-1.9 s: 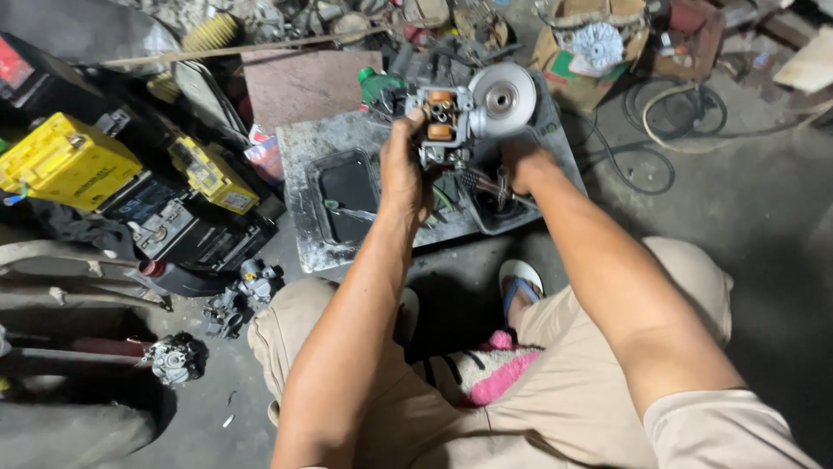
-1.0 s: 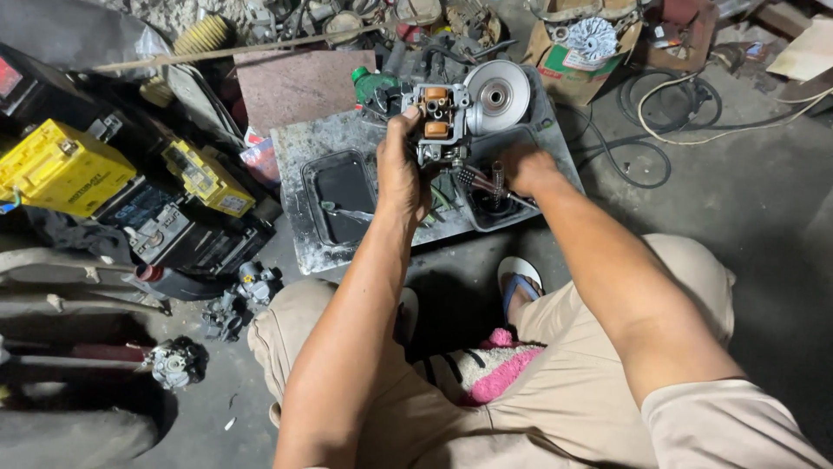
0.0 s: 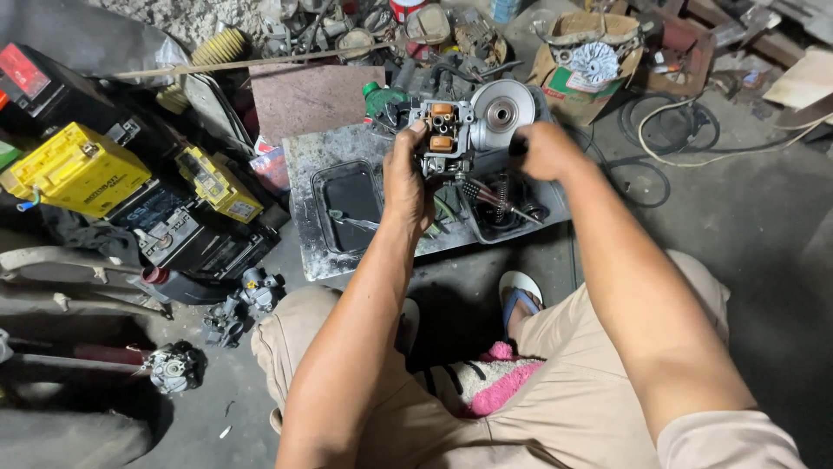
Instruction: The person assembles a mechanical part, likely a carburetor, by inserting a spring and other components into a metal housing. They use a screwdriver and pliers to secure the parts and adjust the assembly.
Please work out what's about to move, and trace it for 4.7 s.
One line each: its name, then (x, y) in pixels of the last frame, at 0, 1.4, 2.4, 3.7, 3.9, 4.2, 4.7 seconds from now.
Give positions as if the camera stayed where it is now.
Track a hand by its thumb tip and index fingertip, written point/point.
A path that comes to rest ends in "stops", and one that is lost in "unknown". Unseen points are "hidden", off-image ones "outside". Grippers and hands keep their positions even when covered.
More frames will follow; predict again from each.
metal carburetor with orange floats: (444, 135) (388, 145) (380, 150) (384, 136) stops
left hand: (421, 120)/(430, 121) (418, 162)/(357, 127) (415, 165)/(330, 120) (417, 146)/(335, 110) (419, 144)/(336, 109) (420, 152)/(336, 108) (422, 157)/(335, 109)
right hand: (523, 160)/(515, 147) (431, 150)/(427, 129) (423, 143)/(435, 140) (420, 140)/(443, 142) (424, 135)/(439, 138) (427, 126)/(451, 152) (431, 135)/(450, 153)

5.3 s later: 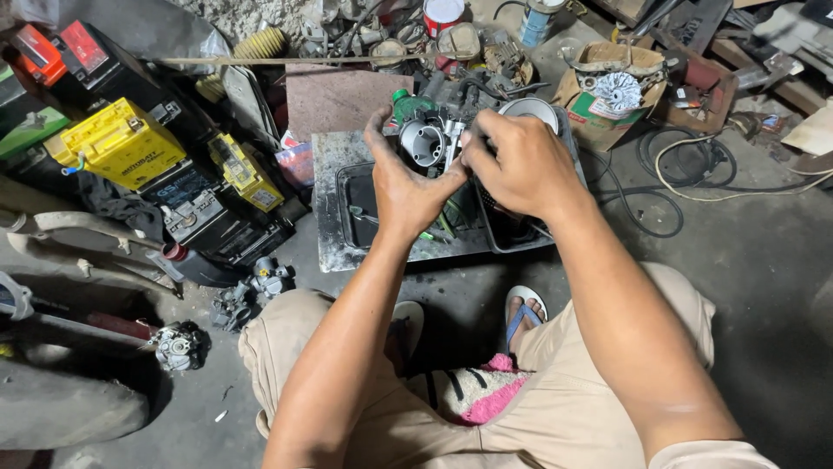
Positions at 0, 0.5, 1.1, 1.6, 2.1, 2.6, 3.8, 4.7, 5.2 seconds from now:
metal carburetor with orange floats: (429, 139) (430, 139) (430, 140) (430, 141) (429, 136) (431, 138) (412, 125) (399, 125) (398, 124)
stars-and-stripes handled screwdriver: (508, 207) (508, 207) (508, 207) (508, 207) (508, 207) (508, 207) (565, 93) (528, 95) (528, 99)
left hand: (462, 158)/(383, 107) (461, 158)/(384, 106) (462, 157)/(383, 106) (462, 156)/(383, 106) (449, 146)/(383, 110) (446, 137)/(387, 115) (432, 133)/(368, 104) (423, 131)/(357, 103) (426, 132)/(355, 100)
right hand: (471, 139)/(490, 155) (471, 141)/(491, 156) (469, 149)/(486, 158) (468, 146)/(483, 154) (558, 105)/(558, 102) (514, 201)/(519, 194) (551, 100)/(589, 55) (558, 91)/(595, 59) (548, 107)/(576, 65)

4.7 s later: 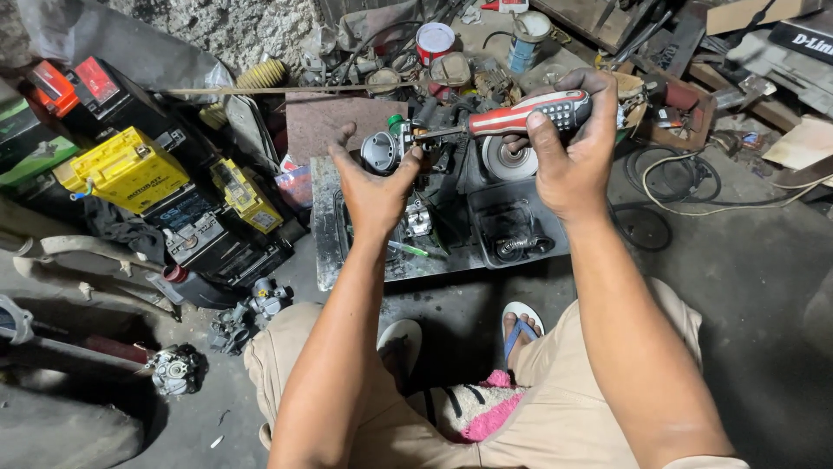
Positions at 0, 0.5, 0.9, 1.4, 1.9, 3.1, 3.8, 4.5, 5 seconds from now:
metal carburetor with orange floats: (392, 149) (391, 148) (389, 150) (385, 152) (385, 153) (395, 152) (413, 155) stops
stars-and-stripes handled screwdriver: (508, 121) (508, 124) (509, 135) (505, 136) (502, 152) (504, 185) (499, 197) stops
left hand: (414, 154)/(353, 129) (417, 155)/(351, 127) (418, 157)/(346, 124) (412, 159)/(341, 128) (411, 164)/(341, 119) (372, 139)/(390, 138) (375, 140)/(406, 140) (383, 138)/(383, 143) (387, 136)/(384, 141)
right hand: (535, 117)/(567, 88) (528, 132)/(551, 94) (532, 125)/(545, 125) (535, 139)/(534, 119) (524, 174)/(531, 139) (504, 205)/(510, 176) (501, 218)/(510, 198) (489, 236)/(493, 237) (494, 231)/(494, 237)

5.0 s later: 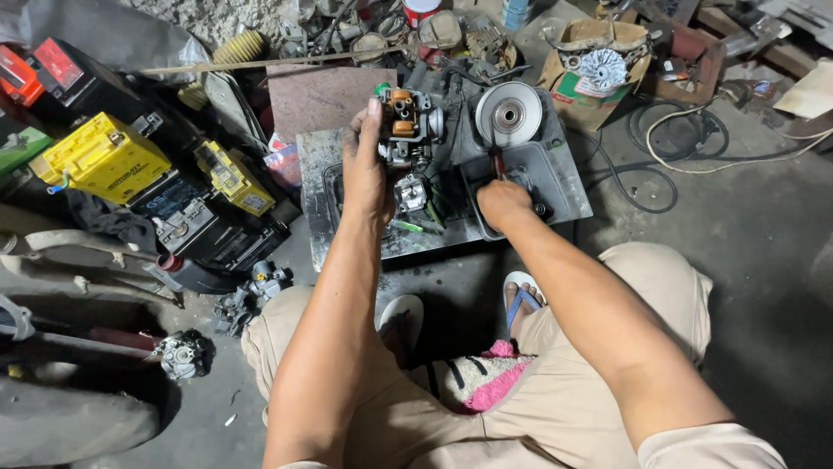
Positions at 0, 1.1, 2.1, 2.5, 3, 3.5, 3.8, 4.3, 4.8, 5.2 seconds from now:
left hand: (371, 104)/(369, 110) (376, 106)/(367, 109) (428, 118)/(386, 115) (445, 128)/(395, 113) (441, 126)/(394, 112) (444, 128)/(394, 112) (443, 127)/(389, 109) (443, 125)/(381, 102) (442, 121)/(377, 97) (447, 124)/(377, 95)
right hand: (493, 200)/(493, 206) (487, 162)/(498, 153) (454, 128)/(450, 118) (459, 131)/(476, 142) (459, 132)/(482, 148) stops

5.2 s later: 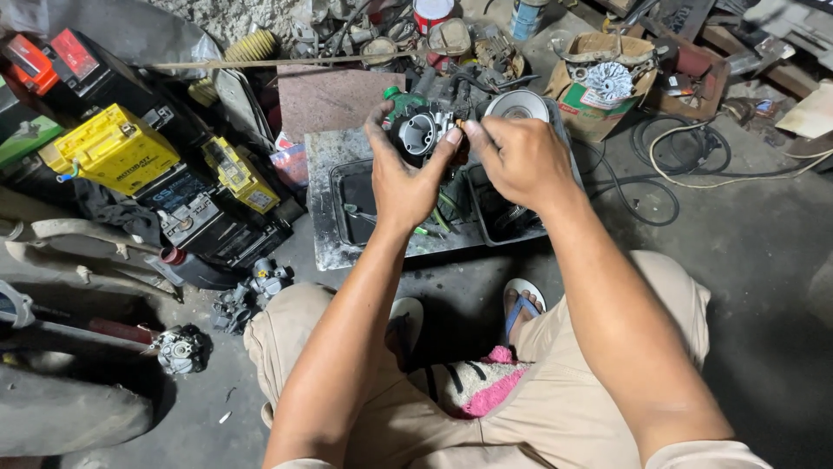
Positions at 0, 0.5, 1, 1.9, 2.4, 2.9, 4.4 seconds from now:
metal carburetor with orange floats: (426, 133) (423, 132) (422, 131) (409, 116) (406, 130) (408, 130) (380, 126)
left hand: (460, 128)/(392, 98) (459, 129)/(389, 99) (460, 136)/(377, 95) (411, 125)/(366, 99) (398, 112)/(368, 120) (377, 117)/(401, 123) (327, 110)/(374, 109)
right hand: (472, 137)/(494, 151) (472, 137)/(491, 154) (471, 131)/(487, 163) (452, 130)/(457, 115) (439, 136)/(435, 120) (426, 148)/(425, 122) (434, 227)/(449, 198)

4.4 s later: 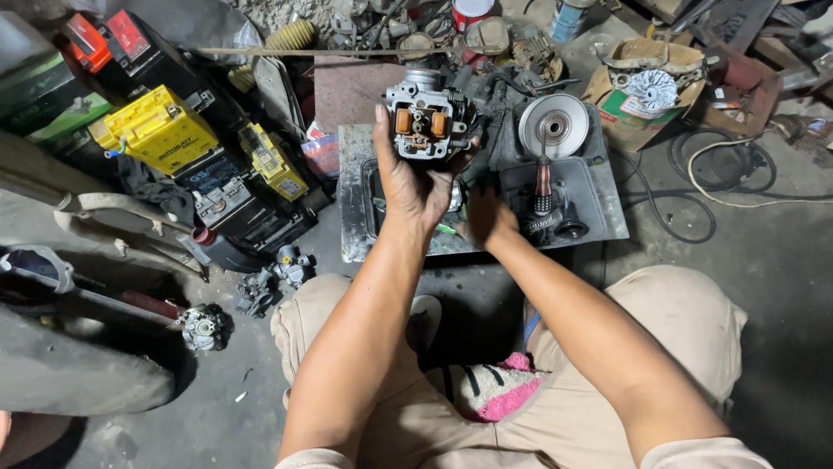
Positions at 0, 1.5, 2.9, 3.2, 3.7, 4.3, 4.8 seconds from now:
metal carburetor with orange floats: (423, 120) (426, 124) (441, 132) (429, 125) (406, 115) stops
green-handled pliers: (469, 211) (522, 165) (476, 180) (458, 181) (454, 170) (441, 185) (440, 184)
left hand: (374, 101)/(418, 103) (378, 94)/(424, 95) (416, 107)/(424, 106) (397, 106)/(400, 103) (388, 107)/(377, 119) (381, 114)/(385, 123) (378, 109)/(390, 115)
right hand: (461, 224)/(478, 197) (529, 184)/(513, 185) (480, 190)/(487, 215) (459, 190)/(465, 216) (458, 192)/(458, 209) (443, 198)/(437, 212) (442, 201)/(433, 210)

